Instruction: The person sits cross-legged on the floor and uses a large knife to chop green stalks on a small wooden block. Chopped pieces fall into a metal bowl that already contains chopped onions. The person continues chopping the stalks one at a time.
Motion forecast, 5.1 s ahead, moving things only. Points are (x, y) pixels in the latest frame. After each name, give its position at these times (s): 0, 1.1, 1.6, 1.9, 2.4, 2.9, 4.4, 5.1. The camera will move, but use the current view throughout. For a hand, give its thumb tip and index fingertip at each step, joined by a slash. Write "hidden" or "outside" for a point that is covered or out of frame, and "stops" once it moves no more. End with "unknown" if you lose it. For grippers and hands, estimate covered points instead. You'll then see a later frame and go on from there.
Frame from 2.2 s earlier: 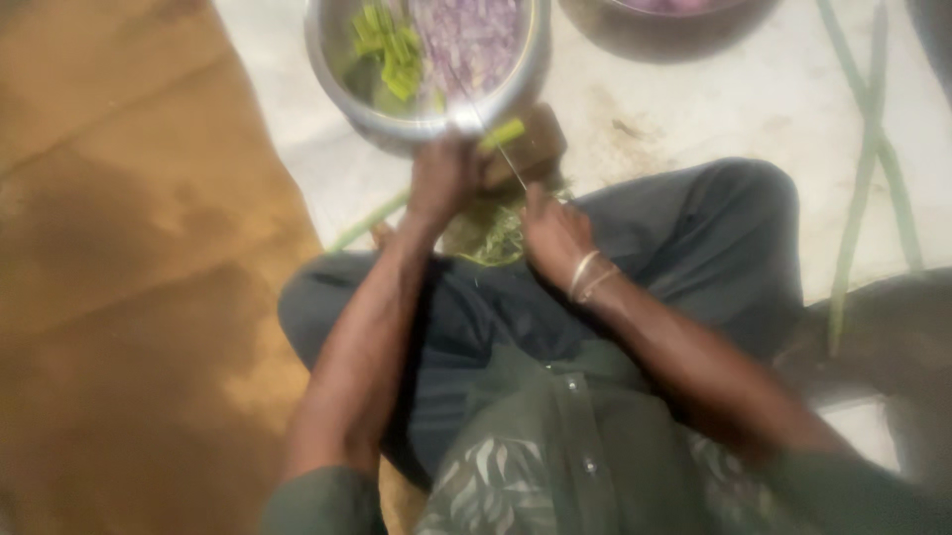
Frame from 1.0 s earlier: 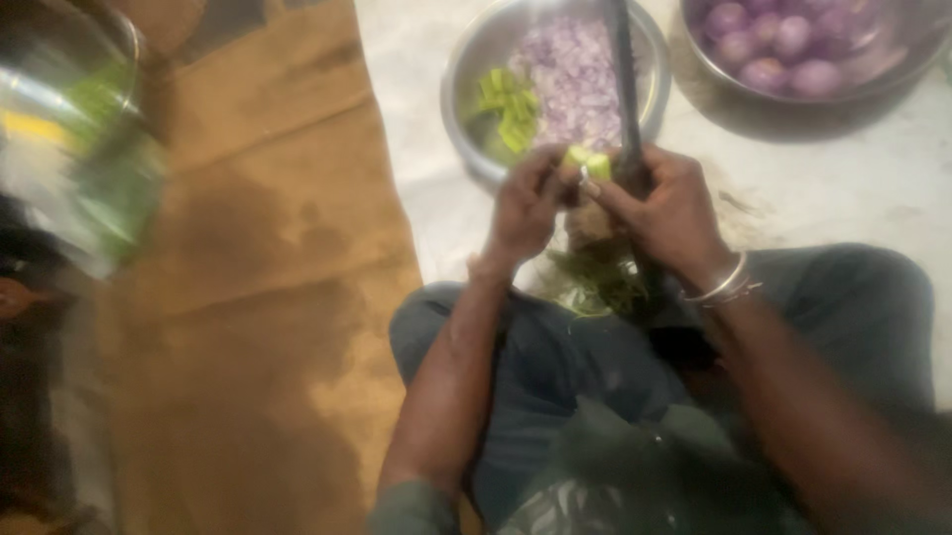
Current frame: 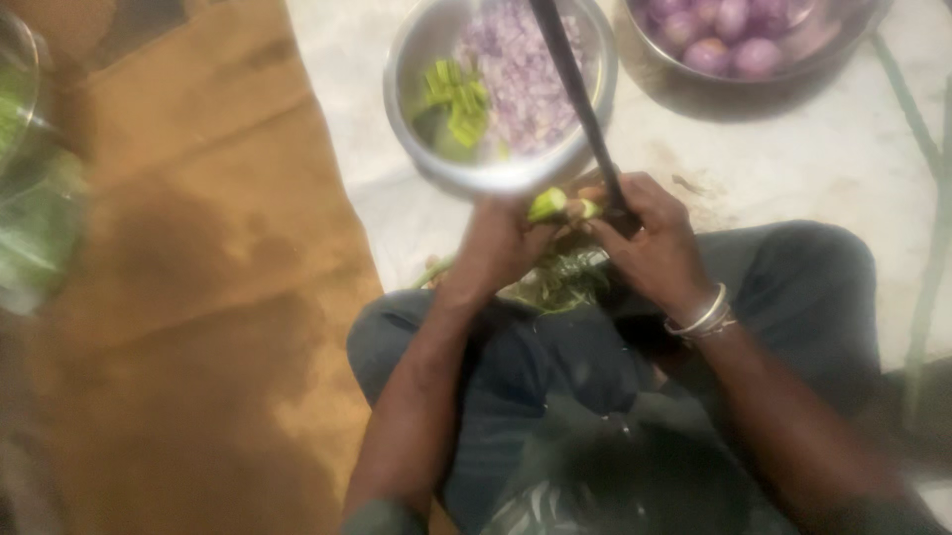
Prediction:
large knife: (586, 119) (656, 127) (567, 141) (615, 135) (574, 210) (554, 220) (610, 139) (543, 184)
long green drumstick stalk: (483, 241) (450, 270) (444, 270) (458, 254) (444, 236) (444, 241) (502, 238) (381, 172)
left hand: (569, 211)/(564, 196) (558, 255)/(558, 221) (550, 238)/(558, 202) (550, 239)/(550, 191) (530, 205)/(528, 195) (535, 209)/(526, 202) (552, 211)/(551, 191) (310, 137)/(340, 122)
right hand: (583, 223)/(584, 196) (616, 194)/(622, 183) (552, 223)/(553, 209) (575, 203)/(578, 201) (587, 288)/(605, 251) (582, 299)/(599, 295) (577, 214)/(573, 195) (544, 274)/(552, 263)

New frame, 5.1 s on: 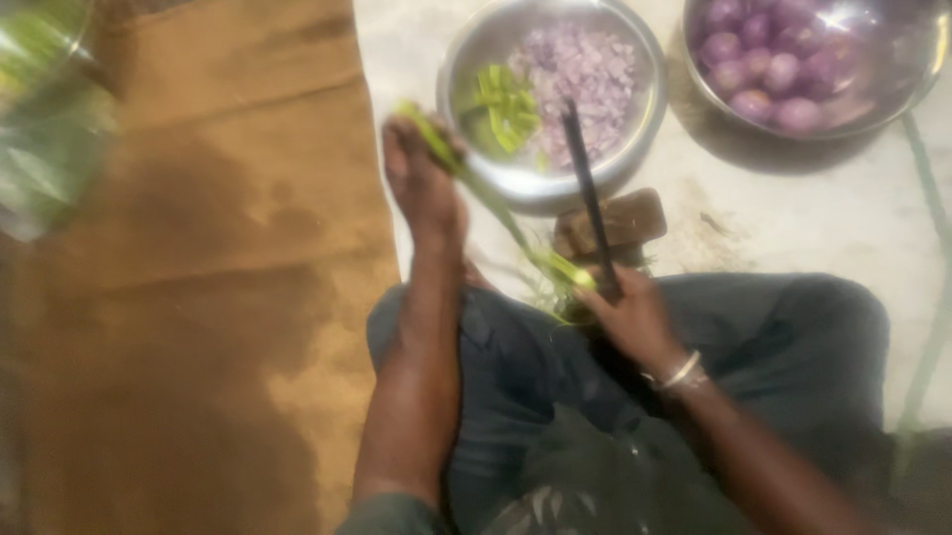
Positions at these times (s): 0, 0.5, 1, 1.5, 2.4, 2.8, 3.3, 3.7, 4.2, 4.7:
large knife: (592, 208) (665, 157) (744, 187) (678, 137) (637, 217) (600, 246) (589, 237) (586, 230) (584, 229) (590, 222)
long green drumstick stalk: (454, 166) (541, 239) (546, 233) (497, 271) (497, 254) (502, 249) (498, 250) (503, 249) (499, 255) (510, 248)
left hand: (399, 122)/(424, 115) (611, 240)/(613, 214) (604, 267)/(642, 247) (577, 282)/(576, 268) (578, 239)/(571, 220) (571, 232)/(571, 205) (571, 227)/(566, 211) (561, 212)/(566, 215) (560, 224)/(562, 223) (572, 227)/(572, 210)
right hand: (578, 292)/(587, 284) (625, 249)/(634, 229) (720, 211)/(696, 196) (642, 182)/(641, 182) (624, 290)/(634, 257) (611, 318)/(628, 312) (599, 311)/(617, 304) (598, 298)/(617, 288) (603, 294)/(616, 286) (602, 291)/(618, 282)

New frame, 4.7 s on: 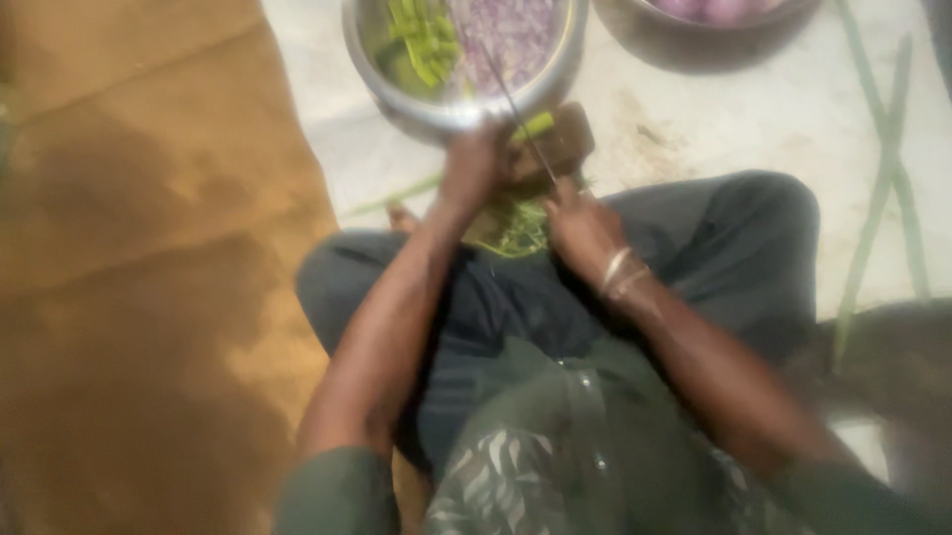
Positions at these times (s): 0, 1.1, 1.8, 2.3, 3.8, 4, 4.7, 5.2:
large knife: (527, 135) (589, 54) (533, 145) (615, 37) (588, 61) (599, 106) (540, 160) (533, 142)
long green drumstick stalk: (449, 177) (492, 148) (316, 91) (490, 152) (462, 183) (454, 173) stops
left hand: (511, 145)/(507, 126) (534, 130)/(537, 103) (260, 39)/(257, 22) (555, 104)/(550, 82) (523, 158)/(522, 112) (509, 143)/(514, 125) stops
right hand: (548, 206)/(564, 195) (556, 138)/(554, 130) (539, 223)/(547, 219) (561, 132)/(554, 121) (553, 135)/(556, 128) (573, 169)/(584, 141) (558, 238)/(577, 225) (563, 230)/(580, 200)

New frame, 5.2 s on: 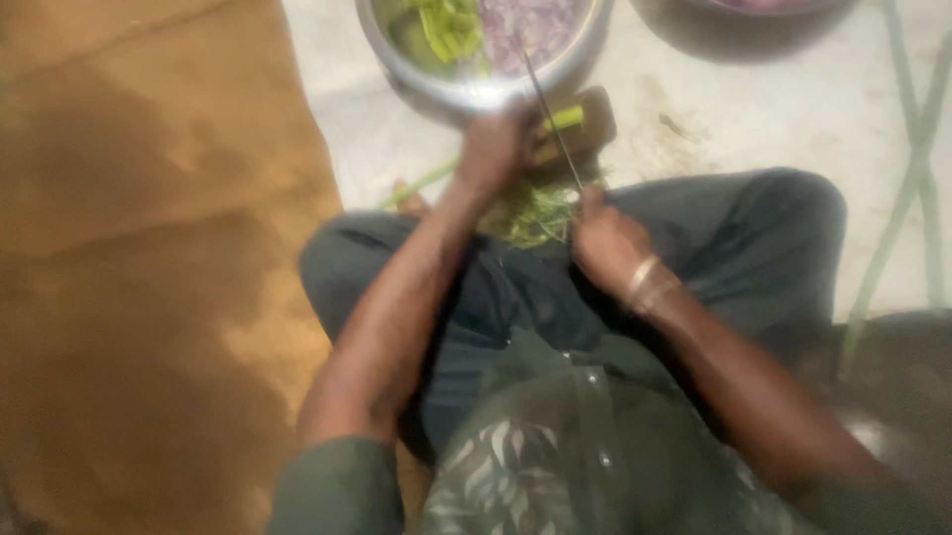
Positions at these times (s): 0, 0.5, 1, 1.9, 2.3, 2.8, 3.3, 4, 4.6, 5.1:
large knife: (555, 131) (626, 98) (637, 46) (611, 48) (717, 72) outside (626, 75) (557, 146) (631, 96) (632, 40)
long green drumstick stalk: (476, 159) (474, 152) (517, 145) (511, 130) (474, 158) (490, 181) (486, 145) (480, 149) (490, 140) (530, 139)
left hand: (535, 124)/(532, 112) (540, 132)/(535, 110) (574, 136)/(571, 109) (571, 117)/(574, 79) (537, 151)/(561, 105) (570, 173)/(570, 133) (544, 140)/(542, 116) (536, 125)/(530, 116) (543, 131)/(538, 108) (560, 129)/(562, 117)
right hand: (578, 225)/(597, 194) (594, 181)/(619, 163) (604, 117)/(584, 112) (571, 141)/(577, 125) (696, 72)/(681, 66) (588, 31)/(594, 35) (592, 143)/(602, 115) (570, 235)/(588, 219) (586, 168)/(614, 142) (587, 125)/(577, 116)

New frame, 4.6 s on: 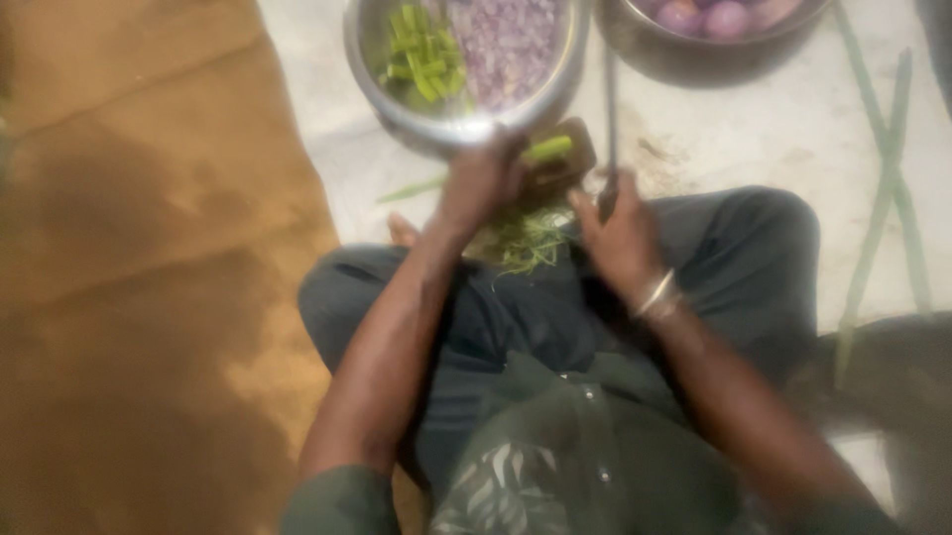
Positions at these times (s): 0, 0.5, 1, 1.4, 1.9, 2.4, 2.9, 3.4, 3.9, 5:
large knife: (610, 126) (604, 78) (532, 126) (609, 96) (708, 97) (615, 14) (614, 105) (545, 172) (539, 173) (533, 161)
long green drumstick stalk: (476, 174) (513, 174) (410, 108) (521, 159) (477, 201) (483, 218) (494, 177) (484, 170) stops
left hand: (527, 163)/(521, 140) (542, 162)/(544, 149) (366, 65)/(393, 60) (565, 159)/(565, 116) (545, 210)/(562, 184) (564, 212)/(556, 165) (538, 182)/(530, 155) (519, 161)/(511, 139) stops
right hand: (570, 197)/(597, 170) (566, 161)/(556, 151) (530, 226)/(543, 214) (569, 185)/(576, 172) (659, 132)/(656, 119) (572, 57)/(575, 57) (583, 163)/(588, 150) (563, 250)/(579, 218) (562, 253)/(580, 233) (556, 239)/(567, 199)

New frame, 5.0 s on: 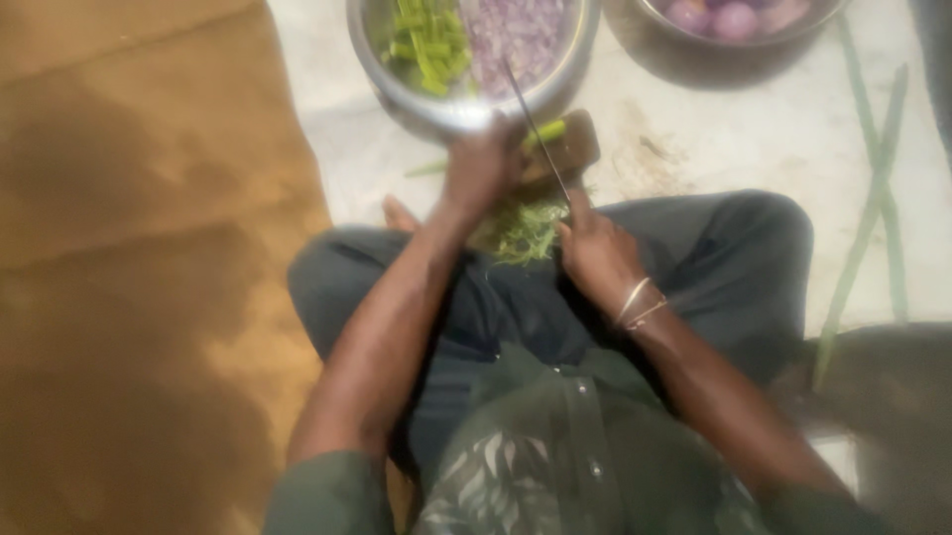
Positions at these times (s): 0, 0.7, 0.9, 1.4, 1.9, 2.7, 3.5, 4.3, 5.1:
large knife: (541, 147) (625, 97) (645, 92) (606, 51) (577, 104) (665, 96) (684, 88) (732, 103) (577, 94)
long green drumstick stalk: (491, 152) (515, 163) (526, 160) (522, 103) (365, 70) (568, 142) (559, 179) (513, 211) (538, 196)
left hand: (523, 149)/(520, 128) (563, 175)/(560, 158) (569, 173)/(565, 157) (534, 104)/(544, 101) (335, 31)/(364, 29) (583, 147)/(577, 103) (593, 180)/(582, 138) (563, 230)/(577, 219) (577, 200)/(573, 136)
right hand: (561, 228)/(573, 188) (588, 159)/(594, 153) (610, 147)/(613, 136) (554, 129)/(558, 125) (557, 208)/(563, 197) (614, 145)/(597, 142) (611, 167)/(612, 151) (664, 130)/(671, 127) (569, 192)/(571, 176)

